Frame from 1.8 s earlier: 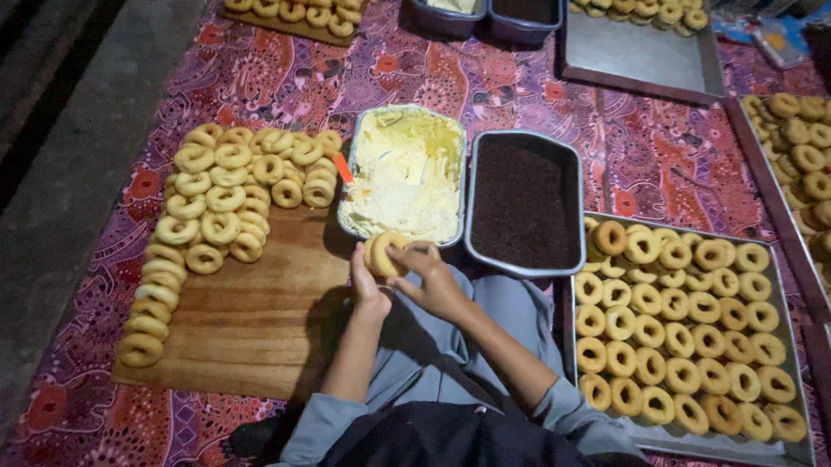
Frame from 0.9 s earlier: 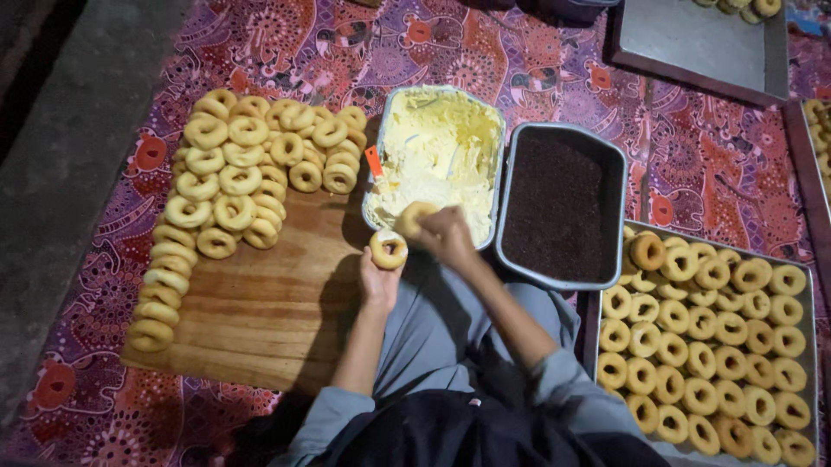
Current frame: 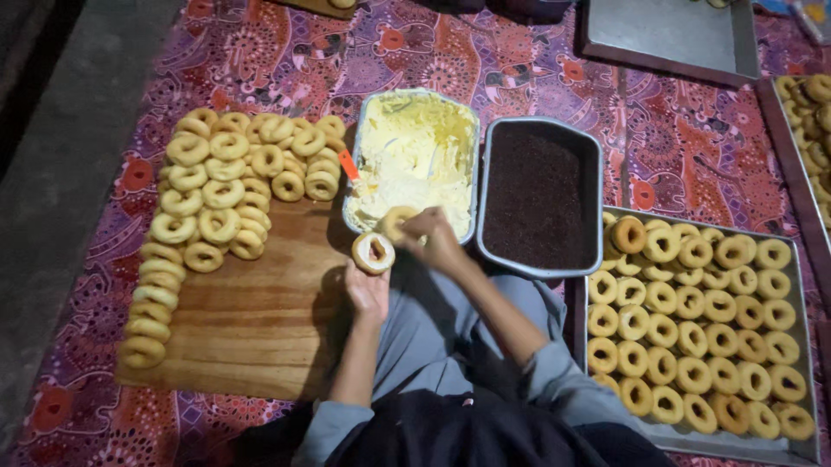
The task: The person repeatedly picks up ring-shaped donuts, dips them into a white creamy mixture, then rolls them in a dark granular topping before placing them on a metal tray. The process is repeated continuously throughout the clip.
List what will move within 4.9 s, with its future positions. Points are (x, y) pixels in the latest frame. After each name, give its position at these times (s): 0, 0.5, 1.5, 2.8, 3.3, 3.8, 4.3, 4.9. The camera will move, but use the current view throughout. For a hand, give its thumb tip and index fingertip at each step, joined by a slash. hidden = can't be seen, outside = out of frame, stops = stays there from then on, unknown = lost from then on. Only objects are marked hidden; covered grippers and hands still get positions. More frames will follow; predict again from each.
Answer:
golden ring donut: (400, 224) (514, 226) (551, 219) (749, 263) stops
golden ring donut: (373, 253) (469, 235) (554, 223) hidden hidden hidden hidden hidden
golden ring donut: hidden hidden hidden hidden (352, 253) (412, 296) (396, 221) (363, 245)
golden ring donut: hidden hidden hidden hidden hidden (395, 298) (357, 285) (358, 261)
left hand: (347, 257)/(363, 240) (455, 229)/(464, 220) (542, 219)/(552, 218) (311, 197)/(286, 173) (342, 261)/(325, 249) (382, 285)/(401, 276) (332, 279)/(346, 266) (337, 254)/(357, 244)
right hand: (401, 242)/(398, 229) (516, 233)/(521, 221) (580, 225)/(577, 219) (659, 268)/(668, 269) (449, 267)/(448, 256) (417, 314)/(419, 292) (399, 241)/(398, 221) (376, 258)/(368, 241)

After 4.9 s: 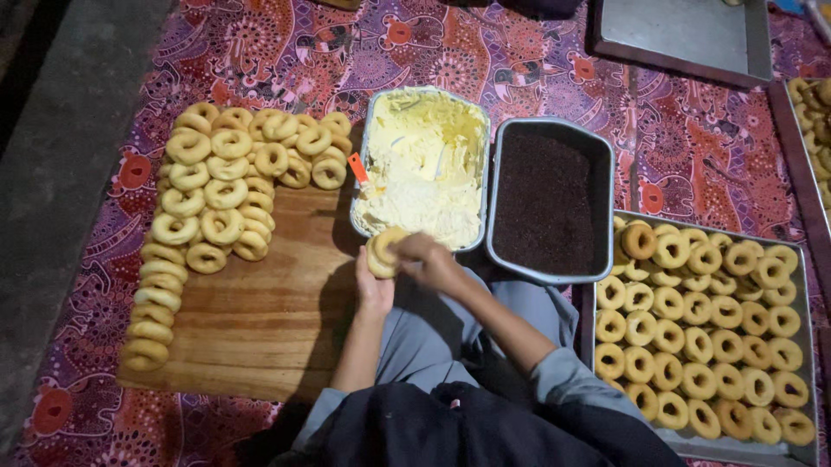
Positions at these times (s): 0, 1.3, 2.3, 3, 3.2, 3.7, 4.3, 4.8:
golden ring donut: (392, 245) (465, 252) (511, 254) (570, 214) (572, 216) (612, 184) (672, 222) outside
golden ring donut: (379, 259) (431, 251) (470, 259) (532, 189) (549, 192) (539, 192) (641, 229) hidden
left hand: (359, 252)/(378, 243) (414, 252)/(428, 240) (458, 255)/(467, 244) (535, 190)/(525, 190) (546, 200)/(544, 191) (523, 193)/(535, 185) (570, 215)/(559, 192) (395, 254)/(386, 247)
right hand: (404, 259)/(397, 242) (460, 271)/(462, 253) (500, 270)/(508, 253) (558, 228)/(563, 225) (568, 225)/(574, 219) (597, 204)/(606, 193) (677, 233)/(662, 224) outside

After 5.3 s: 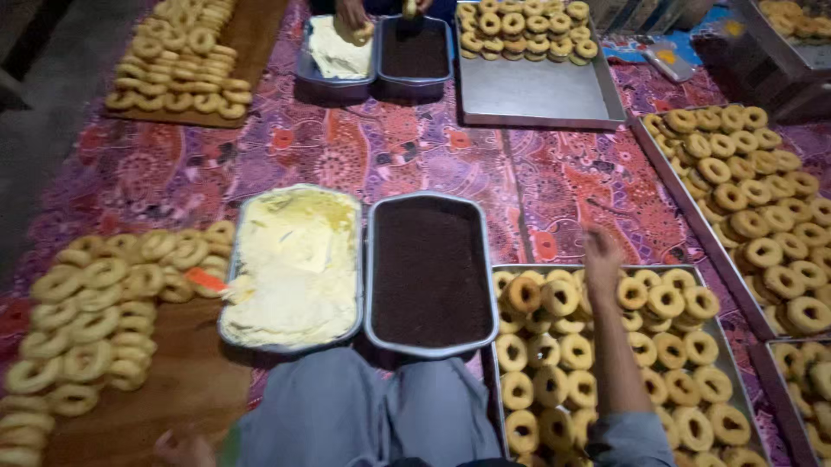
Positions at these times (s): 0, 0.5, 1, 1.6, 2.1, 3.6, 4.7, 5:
golden ring donut: hidden hidden hidden hidden hidden (351, 425) (208, 364) (236, 340)
golden ring donut: hidden hidden hidden hidden hidden (334, 400) (274, 362) (275, 353)
left hand: (197, 397)/(156, 408) (164, 342)/(87, 347) (170, 316)/(117, 321) (154, 345)/(124, 354) (181, 332)/(165, 334) (304, 392)/(331, 381) (250, 360)/(270, 342) (248, 357)/(270, 337)
right hand: (585, 233)/(588, 225) (348, 326)/(353, 313) (429, 364)/(430, 355) (430, 366)/(429, 357) (441, 365)/(440, 356) (378, 392)/(380, 374) (266, 362)/(260, 355) (273, 352)/(270, 341)

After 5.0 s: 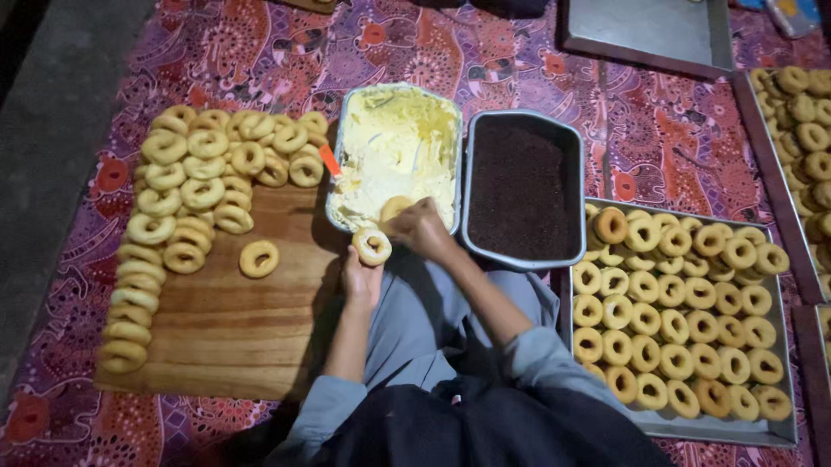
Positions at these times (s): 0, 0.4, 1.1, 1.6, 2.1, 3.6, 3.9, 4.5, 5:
golden ring donut: (399, 213) (404, 224) (547, 223) (534, 213) (607, 267) stops
golden ring donut: (371, 245) (378, 245) (511, 224) (523, 222) hidden hidden hidden hidden hidden
golden ring donut: (258, 258) (258, 258) (258, 258) (258, 258) (258, 258) (372, 270) (367, 273) (367, 261) (368, 265)
golden ring donut: hidden hidden hidden hidden hidden (391, 296) (411, 267) (379, 227) (378, 244)
left hand: (349, 244)/(365, 231) (360, 244)/(376, 231) (516, 224)/(511, 216) (512, 216)/(524, 212) (341, 271)/(339, 270) (367, 279)/(352, 264) (361, 280)/(347, 264) (339, 255)/(363, 248) (342, 253)/(363, 243)
right hand: (393, 239)/(391, 228) (408, 253)/(399, 240) (559, 234)/(556, 222) (551, 218)/(570, 204) (611, 271)/(613, 274) (404, 319)/(406, 290) (414, 281)/(420, 260) (390, 246)/(382, 234) (390, 255)/(386, 244)

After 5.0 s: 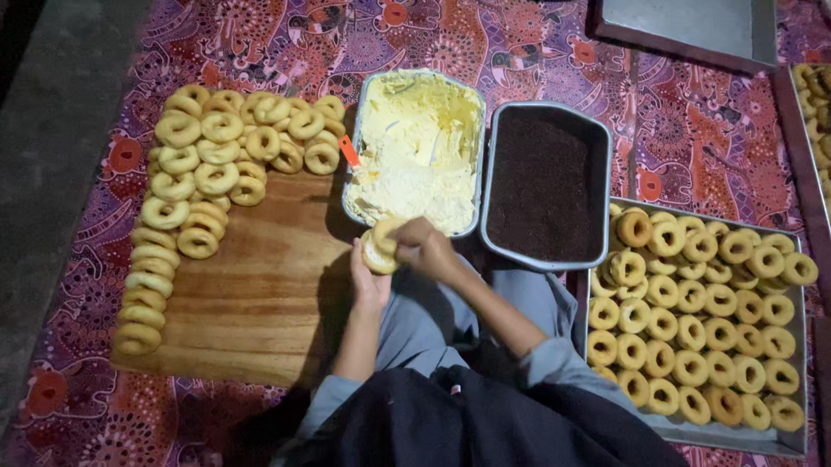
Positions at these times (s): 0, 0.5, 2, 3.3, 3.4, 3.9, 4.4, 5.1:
golden ring donut: (378, 254) (381, 251) (525, 215) hidden hidden hidden hidden hidden
golden ring donut: (390, 236) (404, 239) (534, 205) (658, 275) stops
golden ring donut: (217, 176) (217, 176) (217, 176) (229, 140) (219, 153) (362, 259) (404, 287) (379, 206)
golden ring donut: hidden hidden hidden hidden hidden (367, 275) (387, 288) (364, 242)
left hand: (351, 241)/(373, 232) (361, 249)/(371, 232) (518, 204)/(531, 199) (255, 156)/(233, 146) (248, 169)/(219, 155) (375, 281)/(367, 265) (387, 284)/(373, 269) (337, 236)/(358, 225)
right hand: (401, 247)/(397, 236) (418, 260)/(410, 244) (565, 210)/(580, 197) (658, 304)/(682, 297) (659, 289)/(682, 290) (397, 264)/(397, 244) (409, 294)/(411, 279) (387, 229)/(384, 222)

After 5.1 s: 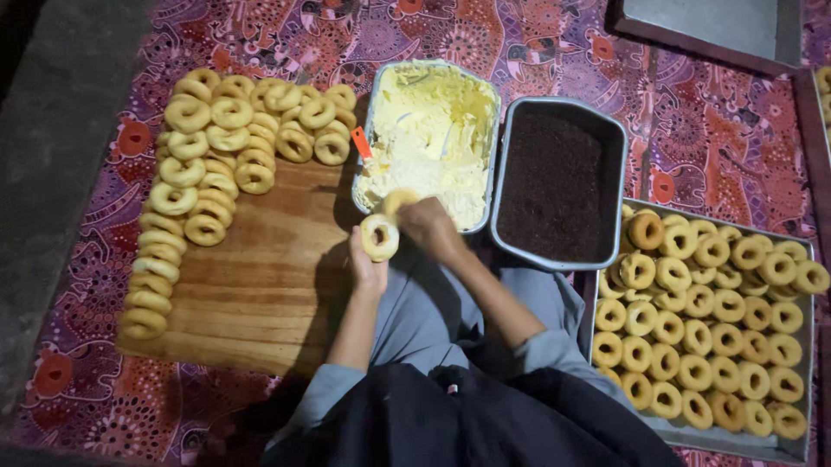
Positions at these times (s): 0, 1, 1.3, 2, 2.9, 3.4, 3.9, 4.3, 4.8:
golden ring donut: (401, 205) (514, 230) (595, 217) (610, 182) (710, 295) stops
golden ring donut: (378, 237) (459, 240) (537, 184) (564, 200) hidden hidden hidden hidden hidden
golden ring donut: (142, 324) (142, 324) (142, 324) (142, 324) (142, 324) (257, 279) (389, 262) (396, 248) (390, 246)
browned ring donut: hidden hidden hidden hidden hidden hidden (403, 256) (416, 215) (405, 220)
left hand: (351, 231)/(372, 220) (461, 235)/(468, 221) (536, 193)/(528, 188) (550, 192)/(561, 185) (214, 296)/(159, 311) (260, 283)/(238, 288) (369, 249)/(385, 245) (371, 239)/(390, 233) (366, 239)/(384, 228)
right hand: (404, 227)/(401, 219) (490, 255)/(489, 240) (564, 229)/(565, 222) (605, 197)/(621, 183) (703, 296)/(727, 313) (454, 254)/(458, 239) (412, 276)/(414, 248) (418, 238)/(418, 229) (411, 242)/(407, 234)

